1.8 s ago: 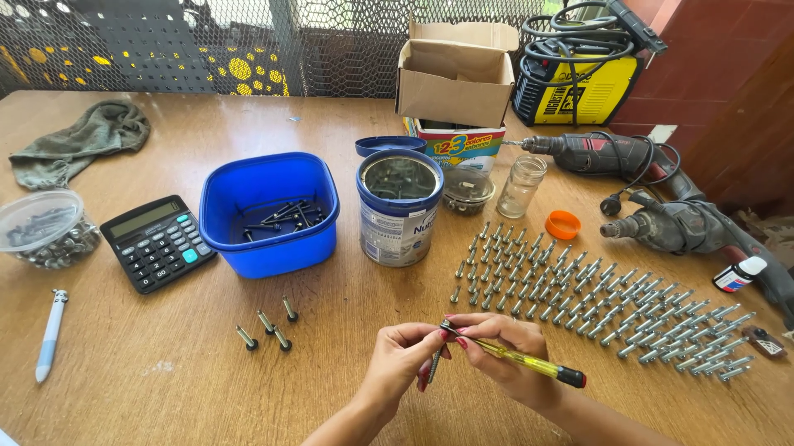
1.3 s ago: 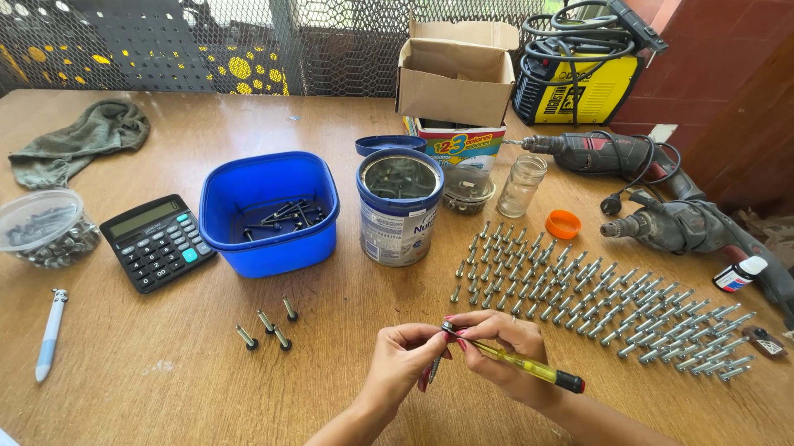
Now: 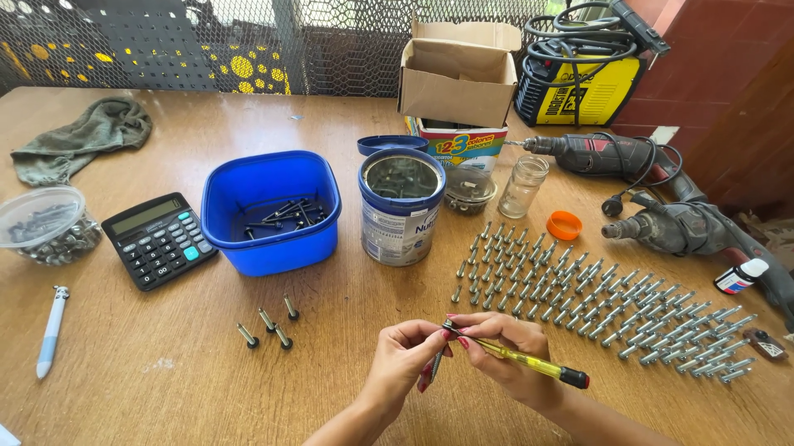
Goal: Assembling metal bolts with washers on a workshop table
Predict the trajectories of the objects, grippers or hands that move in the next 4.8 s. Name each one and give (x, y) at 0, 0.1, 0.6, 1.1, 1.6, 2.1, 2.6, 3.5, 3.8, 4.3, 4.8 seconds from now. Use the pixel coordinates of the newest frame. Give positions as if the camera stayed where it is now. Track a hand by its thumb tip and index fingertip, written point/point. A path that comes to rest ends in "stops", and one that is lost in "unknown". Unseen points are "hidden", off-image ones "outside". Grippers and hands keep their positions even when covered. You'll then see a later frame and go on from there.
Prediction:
left hand: (449, 331)/(453, 343) (448, 332)/(453, 343) (449, 334)/(450, 347) (452, 334)/(460, 346) (451, 335)/(457, 340) (449, 334)/(455, 340) (448, 334)/(458, 358) (451, 333)/(458, 338) (451, 333)/(458, 339) (455, 336)/(462, 358) (457, 338)/(459, 362)

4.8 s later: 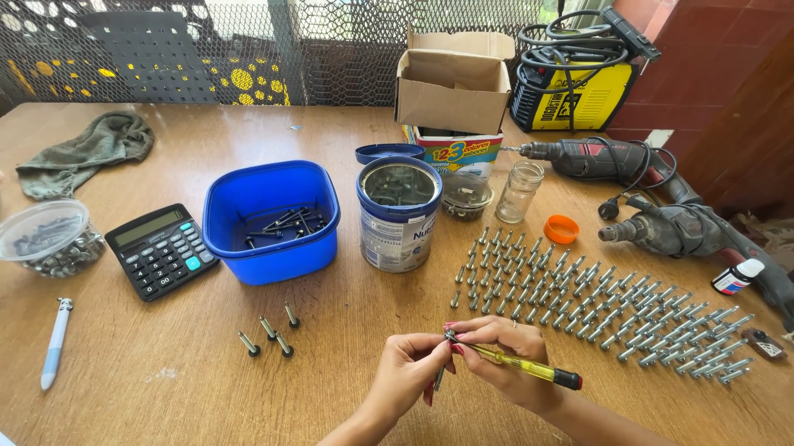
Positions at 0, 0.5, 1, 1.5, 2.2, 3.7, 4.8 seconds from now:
left hand: (456, 343)/(458, 366) (450, 337)/(458, 346) (450, 338)/(458, 343) (448, 336)/(455, 345) (447, 338)/(456, 344) (453, 344)/(455, 358) (454, 348)/(459, 348)

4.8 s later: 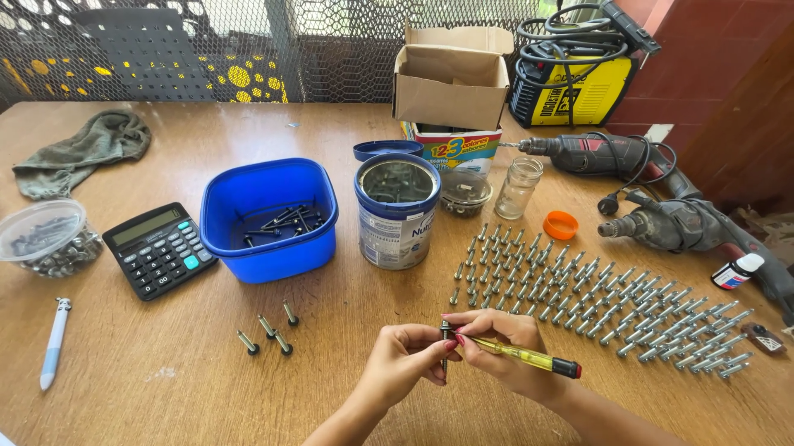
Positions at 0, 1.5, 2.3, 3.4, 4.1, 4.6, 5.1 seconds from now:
left hand: (453, 345)/(458, 344) (443, 324)/(450, 343) (439, 321)/(450, 357) (441, 326)/(453, 345) (441, 328)/(454, 352) (443, 327)/(456, 357) (435, 321)/(464, 340)

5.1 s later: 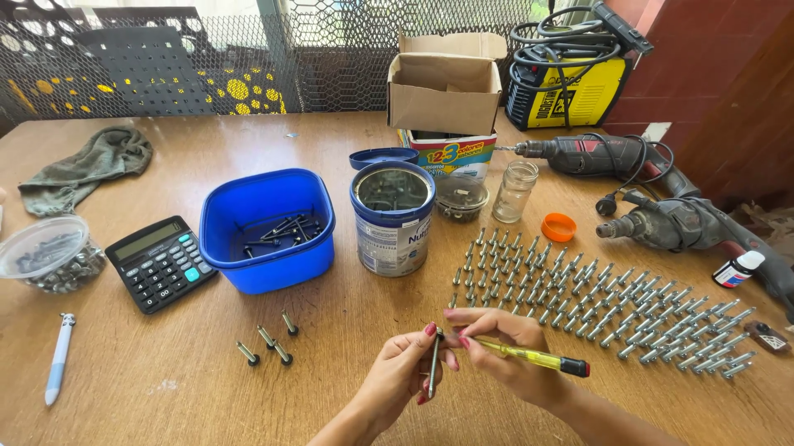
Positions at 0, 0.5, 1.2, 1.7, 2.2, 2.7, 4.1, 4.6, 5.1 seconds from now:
yellow-handled screwdriver: (525, 354) (479, 389) (475, 376) (471, 376) (480, 361) (432, 182) (429, 304) (483, 390) (515, 396)
metal bolt with washer: (434, 362) (434, 341) (436, 342) (440, 345) (456, 323) (402, 163) hidden hidden hidden
metal bolt with washer: (289, 323) (289, 323) (289, 323) (289, 323) (289, 323) (289, 323) (386, 251) (444, 332) (429, 332)
left hand: (432, 328)/(462, 346) (442, 337)/(449, 323) (449, 346)/(452, 333) (453, 350)/(458, 336) (451, 341)/(429, 299) (458, 352)/(449, 324) (451, 354)/(449, 353) (434, 324)/(452, 317) (429, 318)/(443, 317)
right hand: (466, 346)/(464, 341) (437, 370)/(422, 349) (435, 362)/(435, 362) (432, 372)/(430, 358) (447, 348)/(441, 333) (411, 182)/(419, 174) (406, 270)/(407, 266) (456, 368)/(462, 359) (475, 374)/(450, 347)

